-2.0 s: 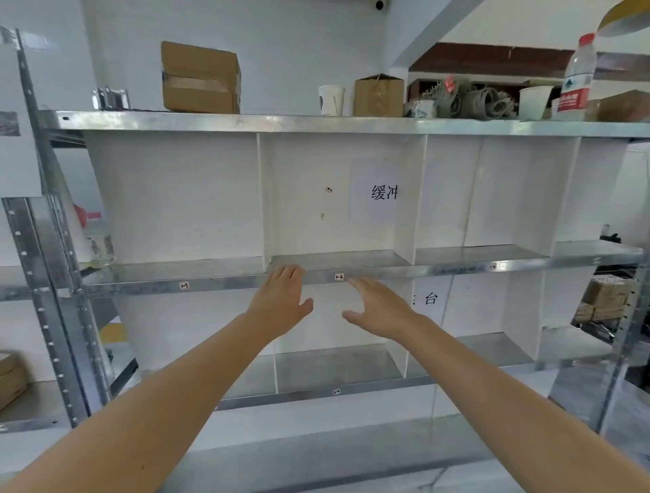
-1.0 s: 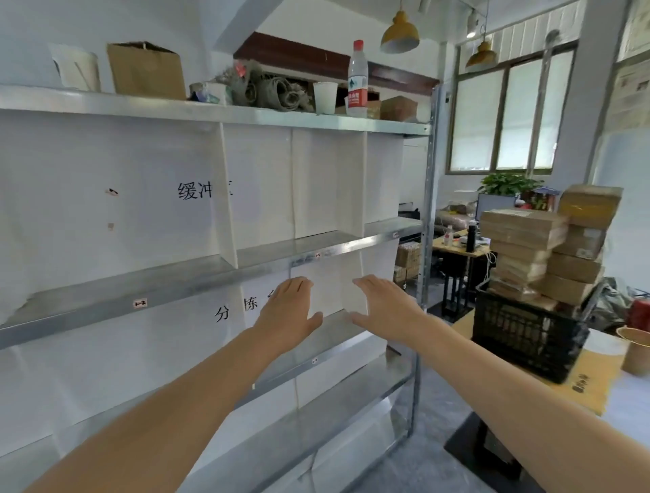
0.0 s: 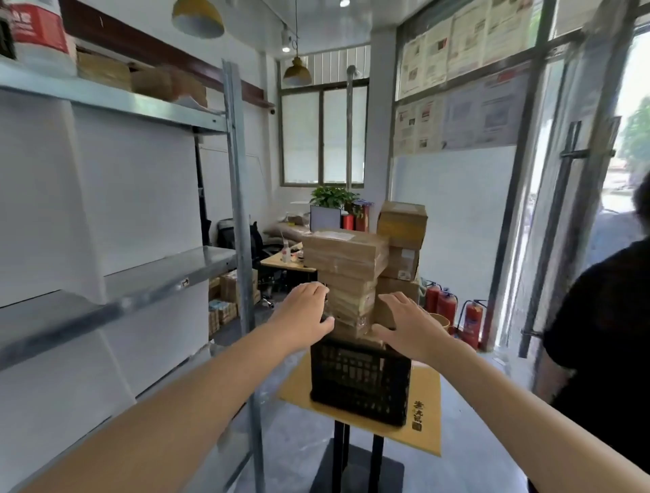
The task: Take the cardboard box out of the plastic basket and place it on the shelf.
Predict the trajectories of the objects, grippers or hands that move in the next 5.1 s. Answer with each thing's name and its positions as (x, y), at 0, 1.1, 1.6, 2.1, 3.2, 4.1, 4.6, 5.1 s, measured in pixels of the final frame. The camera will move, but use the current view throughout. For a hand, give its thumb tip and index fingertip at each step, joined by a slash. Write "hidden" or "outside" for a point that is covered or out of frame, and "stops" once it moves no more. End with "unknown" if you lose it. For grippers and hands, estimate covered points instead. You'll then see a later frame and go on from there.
large flat cardboard box marked 1-4: (345, 253) (345, 253) (343, 250) (345, 254) (289, 231) (189, 281) (184, 238) (149, 238)
left hand: (336, 312)/(330, 284) (331, 246)/(316, 237) (339, 238)/(321, 244) (330, 240)/(332, 249) (277, 232)/(268, 217) (176, 280)/(158, 267) (168, 239)/(147, 225) (148, 237)/(128, 223)
right hand: (371, 322)/(378, 295) (381, 238)/(388, 242) (372, 237)/(387, 236) (356, 239)/(360, 251) (304, 232)/(306, 228) (213, 278)/(210, 266) (204, 237)/(202, 227) (177, 232)/(174, 220)

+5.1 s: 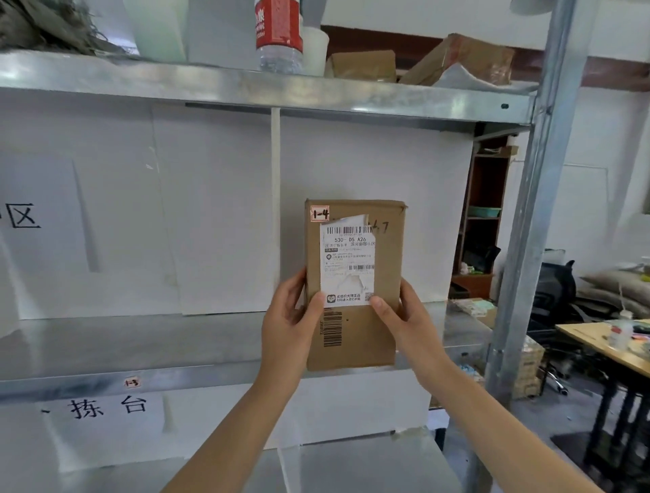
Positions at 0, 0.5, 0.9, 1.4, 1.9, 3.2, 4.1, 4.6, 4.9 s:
large flat cardboard box marked 1-4: (353, 285) (337, 275) stops
small cardboard box marked 1-4 and 5282: hidden hidden hidden hidden hidden outside outside (571, 368) (481, 318)
left hand: (324, 295)/(309, 268) (312, 288)/(299, 261) (324, 331)/(303, 314) (348, 365)/(344, 340) (507, 474)/(488, 421) outside outside (513, 367)/(504, 329) (450, 325)/(441, 293)
right hand: (374, 294)/(382, 271) (351, 303)/(365, 268) (352, 323)/(359, 306) (379, 353)/(396, 338) (553, 484)/(578, 424) outside outside (548, 363)/(557, 313) (476, 324)/(485, 287)

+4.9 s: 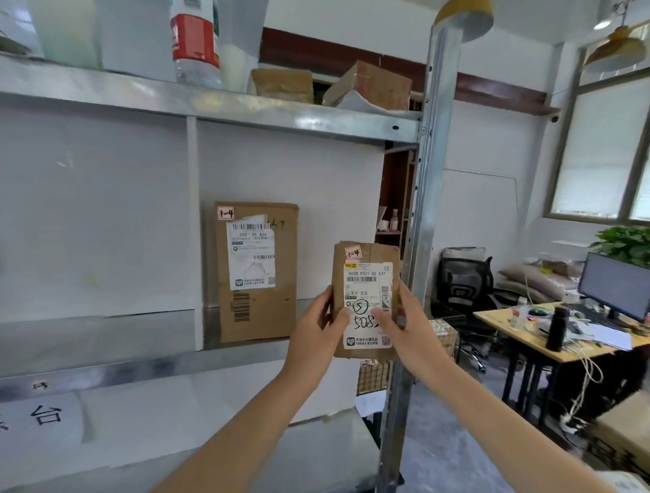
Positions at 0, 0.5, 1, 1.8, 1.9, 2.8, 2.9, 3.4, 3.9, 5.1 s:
small cardboard box marked 1-4 and 5282: (367, 300) (356, 287) (347, 284) (341, 284) stops
left hand: (348, 309)/(343, 282) (341, 301)/(334, 273) (334, 297)/(329, 272) (331, 331)/(317, 297) (337, 347)/(327, 312) (615, 353)/(595, 319) outside outside outside (613, 438)/(531, 363)
right hand: (371, 307)/(380, 276) (364, 295)/(369, 274) (353, 302)/(361, 270) (364, 321)/(367, 307) (369, 336)/(370, 323) outside/(643, 312) outside outside outside outside

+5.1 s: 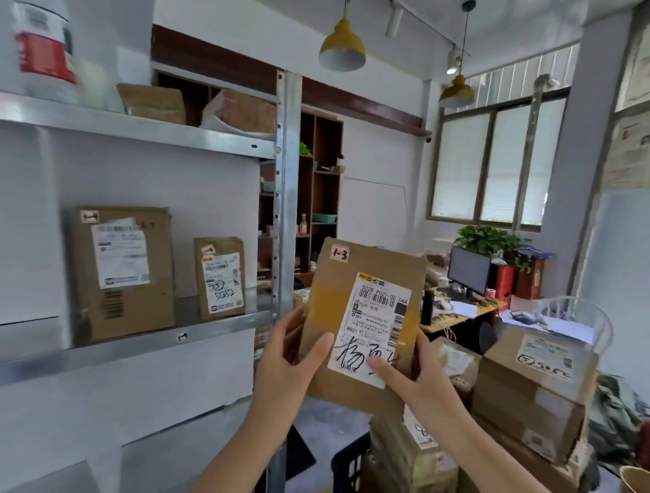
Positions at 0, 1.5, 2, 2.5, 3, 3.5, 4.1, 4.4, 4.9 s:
cardboard box with yellow tape marked 1-3: (363, 325) outside outside outside outside stops
left hand: (335, 340)/(310, 308) outside outside outside outside outside (332, 487)/(347, 426) (369, 451)/(375, 410) (374, 416)/(375, 398)
right hand: (368, 359)/(389, 316) outside outside outside outside outside/(52, 357) outside/(444, 487) outside/(454, 459) (419, 417)/(449, 405)

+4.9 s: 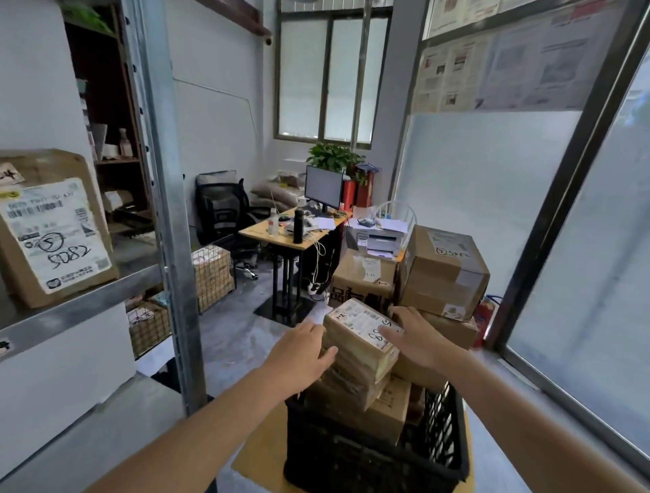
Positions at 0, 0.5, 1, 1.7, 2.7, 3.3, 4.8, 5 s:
small cardboard box marked 1-2 and 8825: (361, 338) (368, 345) (353, 317) outside hidden hidden hidden hidden
left hand: (338, 341)/(328, 324) (353, 333)/(347, 328) (307, 331)/(284, 312) outside unknown
right hand: (377, 326)/(390, 306) (375, 336)/(378, 357) (367, 333)/(360, 334) outside unknown

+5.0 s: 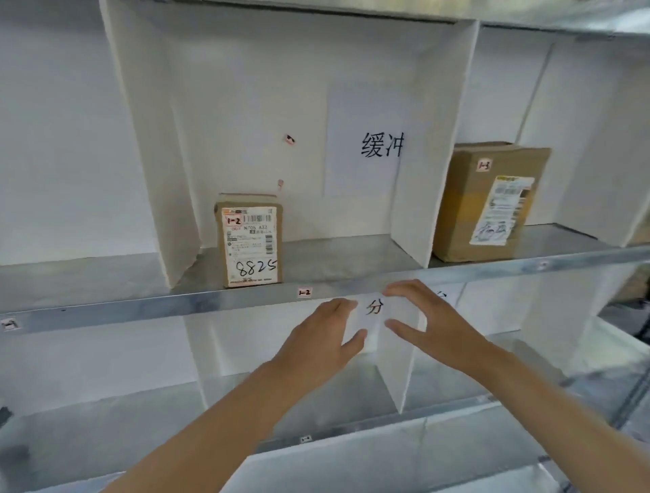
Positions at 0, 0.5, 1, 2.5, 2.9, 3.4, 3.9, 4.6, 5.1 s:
left hand: (366, 324)/(359, 292) (622, 349)/(599, 308) outside outside outside outside outside outside outside
right hand: (385, 320)/(380, 295) outside/(646, 332) outside outside outside outside outside outside outside

